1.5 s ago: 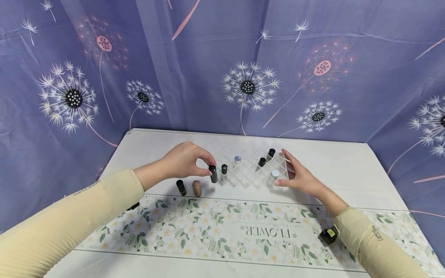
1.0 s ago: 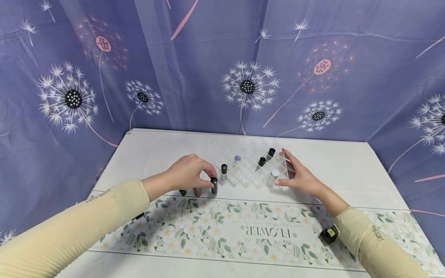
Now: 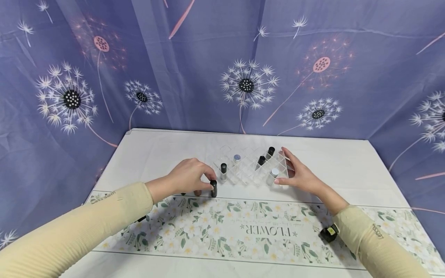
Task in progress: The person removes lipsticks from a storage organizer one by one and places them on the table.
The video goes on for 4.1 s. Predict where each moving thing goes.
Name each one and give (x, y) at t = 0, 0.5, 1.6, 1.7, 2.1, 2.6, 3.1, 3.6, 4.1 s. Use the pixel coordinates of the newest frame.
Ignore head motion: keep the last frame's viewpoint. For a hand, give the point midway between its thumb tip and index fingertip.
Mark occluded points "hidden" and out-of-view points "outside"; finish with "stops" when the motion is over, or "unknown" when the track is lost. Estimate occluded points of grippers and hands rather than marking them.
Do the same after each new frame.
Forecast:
left hand: (216, 185) (215, 186) (221, 166) (221, 163) (223, 157) (225, 159) (226, 163) (226, 166) (227, 167)

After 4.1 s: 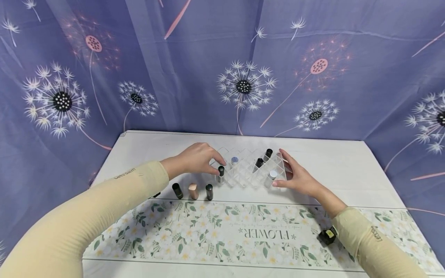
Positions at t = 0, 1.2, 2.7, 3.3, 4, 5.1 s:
black lipstick: (221, 174) (221, 169) (225, 186) (227, 191) stops
left hand: (224, 170) (224, 167) (228, 183) (230, 189) stops

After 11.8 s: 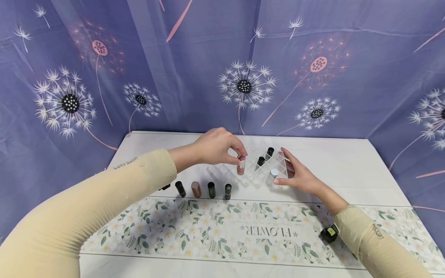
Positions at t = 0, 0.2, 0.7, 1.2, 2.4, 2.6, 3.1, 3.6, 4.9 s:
pink and silver-blue lipstick: (241, 166) (242, 171) (243, 182) (244, 187) (244, 191) stops
left hand: (245, 161) (246, 167) (248, 178) (248, 186) (248, 191) (246, 192) (249, 188) (241, 168) (216, 152)

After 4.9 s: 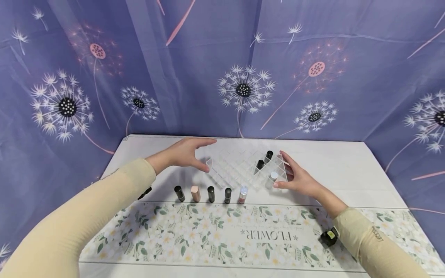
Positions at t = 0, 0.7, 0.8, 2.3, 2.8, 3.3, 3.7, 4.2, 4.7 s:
left hand: (215, 155) (217, 160) (217, 161) (221, 164) stops
right hand: (281, 167) (281, 167) (281, 167) (281, 168) (283, 163) (276, 154) (268, 157) (263, 160) (262, 162)

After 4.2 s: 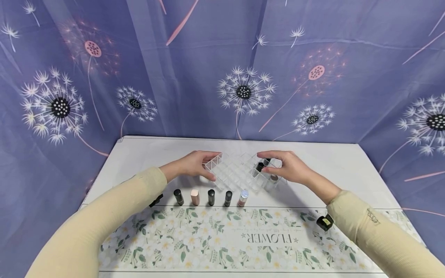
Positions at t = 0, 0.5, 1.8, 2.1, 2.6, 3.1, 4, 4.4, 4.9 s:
black lipstick: (259, 168) (259, 168) (260, 164) (263, 162) (262, 174) (262, 187) (257, 197) stops
right hand: (263, 162) (262, 164) (264, 159) (267, 156) (267, 167) (267, 181) (260, 192) stops

